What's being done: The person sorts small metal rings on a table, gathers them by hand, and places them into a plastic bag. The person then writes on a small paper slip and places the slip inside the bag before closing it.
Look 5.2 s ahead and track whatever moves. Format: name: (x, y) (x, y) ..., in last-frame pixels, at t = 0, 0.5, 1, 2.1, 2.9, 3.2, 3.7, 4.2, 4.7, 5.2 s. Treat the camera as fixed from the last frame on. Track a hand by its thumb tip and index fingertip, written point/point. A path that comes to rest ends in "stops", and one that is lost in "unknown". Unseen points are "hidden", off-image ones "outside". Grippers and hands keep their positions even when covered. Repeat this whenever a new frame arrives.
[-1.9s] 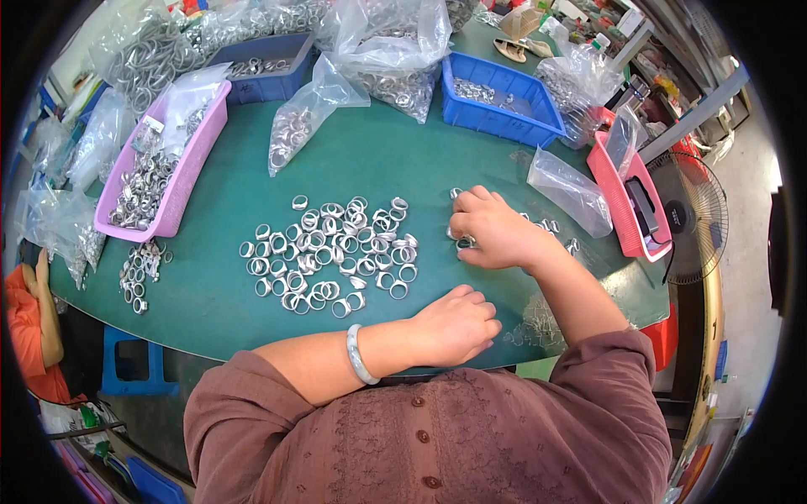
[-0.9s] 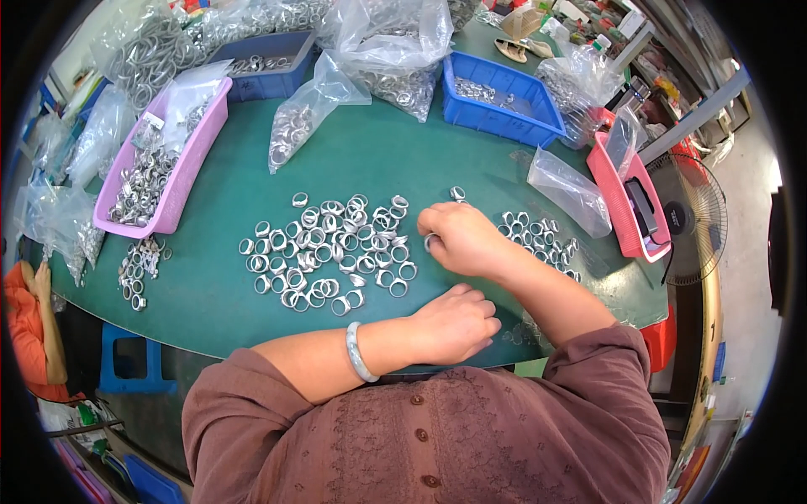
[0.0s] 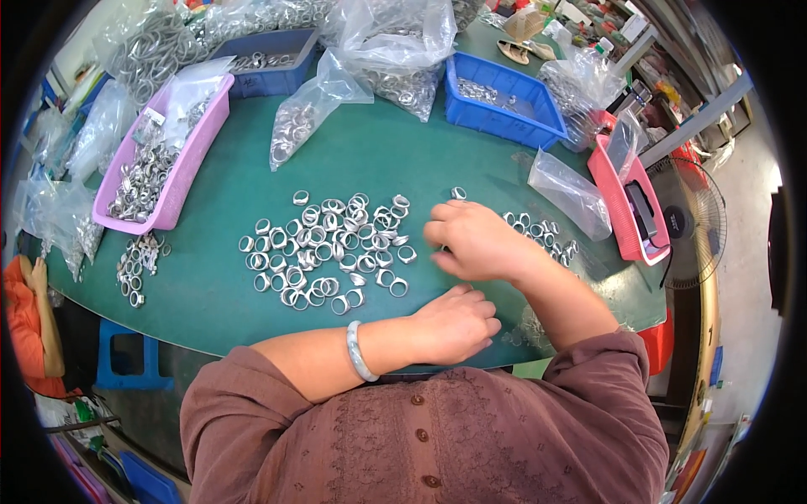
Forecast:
right hand: (442, 252)/(438, 245) (447, 257)/(444, 243) (427, 249)/(423, 240) (396, 232)/(394, 212) (405, 233)/(395, 217) (386, 248)/(376, 244) (433, 236)/(423, 229) (391, 263)/(378, 251) (414, 256)/(403, 239) (419, 267)/(407, 250)

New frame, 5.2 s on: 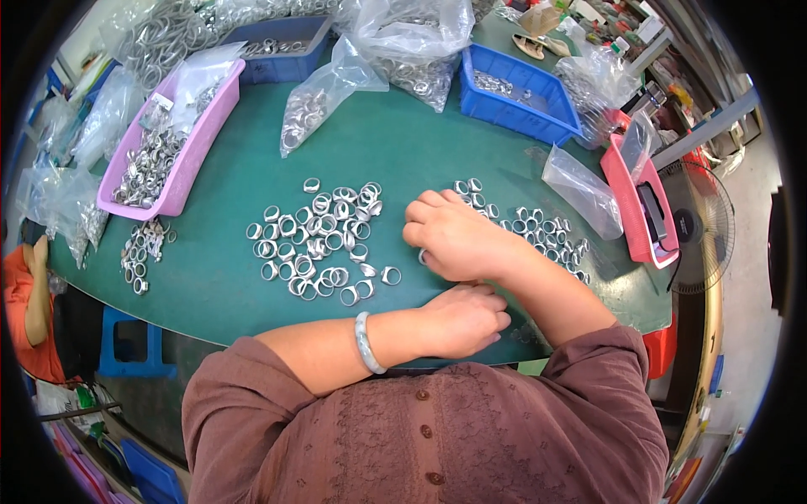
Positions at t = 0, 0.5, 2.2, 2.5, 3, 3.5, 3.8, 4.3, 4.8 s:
right hand: (430, 259)/(417, 241) (417, 278)/(406, 264) (390, 266)/(381, 258) (410, 267)/(404, 262) (387, 213)/(384, 199) (426, 227)/(414, 219) (385, 203)/(368, 184) (375, 220)/(368, 196) (376, 205)/(347, 188)

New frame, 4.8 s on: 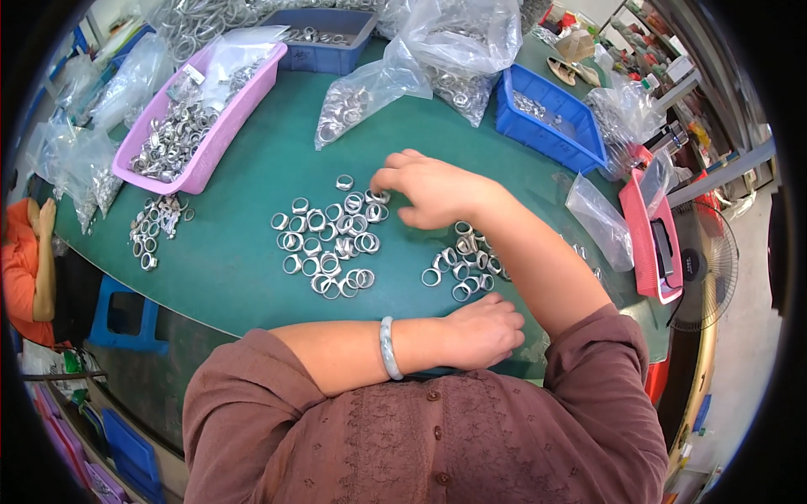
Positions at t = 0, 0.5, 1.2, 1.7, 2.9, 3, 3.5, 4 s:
right hand: (406, 211)/(379, 189) (414, 207)/(398, 192) (375, 209)/(361, 195) (401, 206)/(388, 202) (417, 247)/(404, 226) (404, 246)/(391, 222) (371, 235)/(359, 222) (426, 225)/(430, 214)

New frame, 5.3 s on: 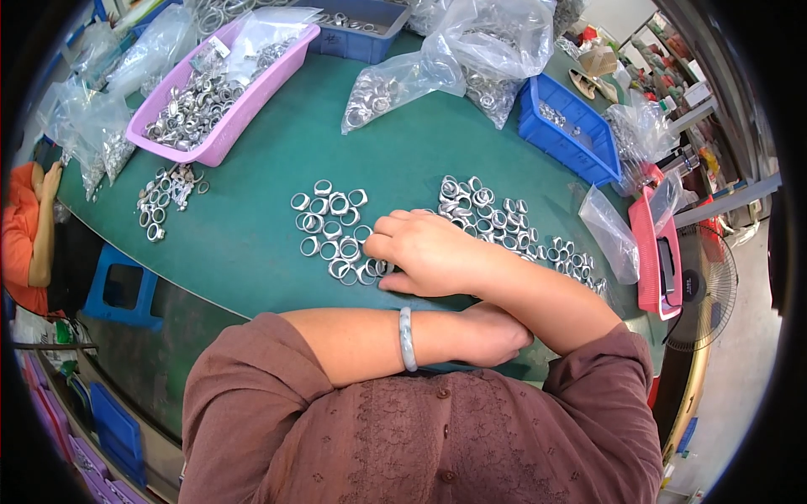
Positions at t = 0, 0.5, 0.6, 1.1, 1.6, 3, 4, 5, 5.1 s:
right hand: (389, 276)/(383, 256) (394, 270)/(386, 255) (407, 267)/(400, 256) (375, 262)/(373, 237) (391, 257)/(376, 247) (395, 232)/(379, 224) (350, 205)/(332, 199) (346, 217)/(332, 202) (373, 209)/(358, 196)

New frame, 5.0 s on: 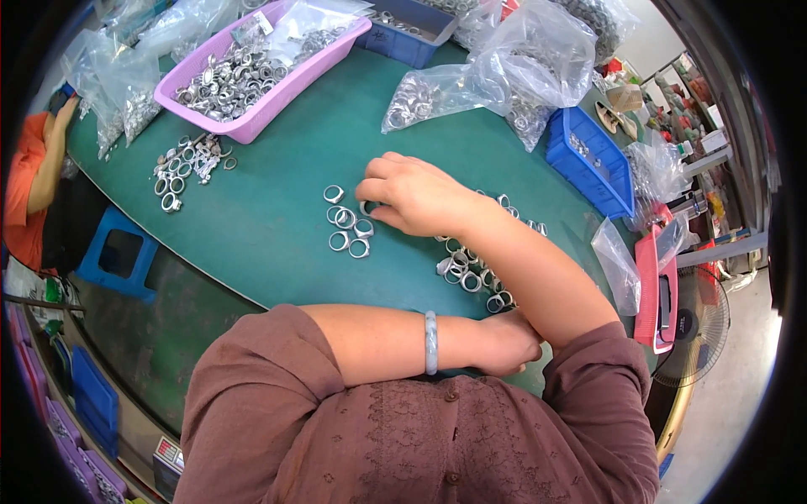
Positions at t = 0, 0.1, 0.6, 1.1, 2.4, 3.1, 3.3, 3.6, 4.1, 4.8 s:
small clear plastic bag: (617, 266) (617, 266) (617, 266) (617, 266) (617, 266) (610, 187) (545, 173) (378, 171) (351, 166) (341, 144)
handful of silver rings: hidden hidden hidden hidden hidden hidden hidden (448, 237) (431, 210) (450, 199)
left hand: (515, 370)/(519, 359) (518, 366)/(520, 361) (519, 365)/(522, 355) (515, 368)/(517, 356) (483, 315)/(516, 292) (609, 250)/(675, 260) (524, 223)/(587, 209) (327, 175)/(354, 167) (377, 230)/(374, 207) (357, 204)/(384, 170)
right hand: (375, 215)/(362, 199) (402, 211)/(390, 196) (422, 255)/(416, 251) (397, 235)/(383, 225) (603, 259)/(623, 240) (598, 294)/(610, 287) (545, 274)/(562, 263) (420, 283)/(432, 198) (419, 238)/(420, 218) (438, 211)/(432, 197)

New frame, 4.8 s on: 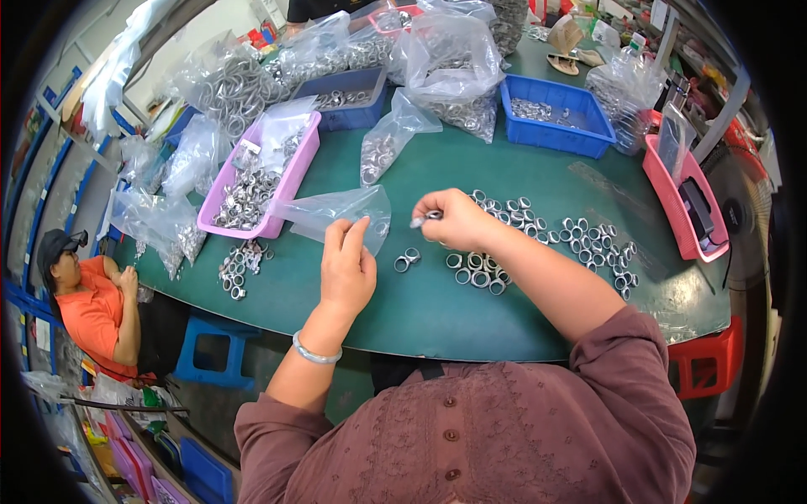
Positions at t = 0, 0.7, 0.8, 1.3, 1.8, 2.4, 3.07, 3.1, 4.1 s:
small clear plastic bag: (335, 214) (292, 227) (283, 229) (312, 228) (354, 224) (360, 231) (344, 229) (340, 232) (330, 219)
handful of silver rings: (429, 218) (334, 220) (324, 219) (333, 247) (366, 251) (342, 255) (344, 258) (340, 259) hidden
handful of silver rings: hidden hidden hidden (477, 263) (477, 263) (478, 240) (426, 233) (420, 232) (386, 212)
left hand: (360, 251)/(364, 220) (338, 228)/(306, 193) (327, 226)/(297, 192) (339, 242)/(333, 212) (382, 243)/(386, 215) (397, 277)/(410, 266) (403, 271)/(413, 263) (405, 274)/(416, 266) (383, 229)/(392, 221)
right hand: (421, 232)/(415, 222) (308, 197)/(306, 204) (306, 197)/(309, 205) (396, 273)/(381, 241) (476, 299)/(455, 245) (473, 253)/(461, 238) (385, 226)/(377, 222) (380, 222)/(372, 219) (359, 178)/(360, 193)

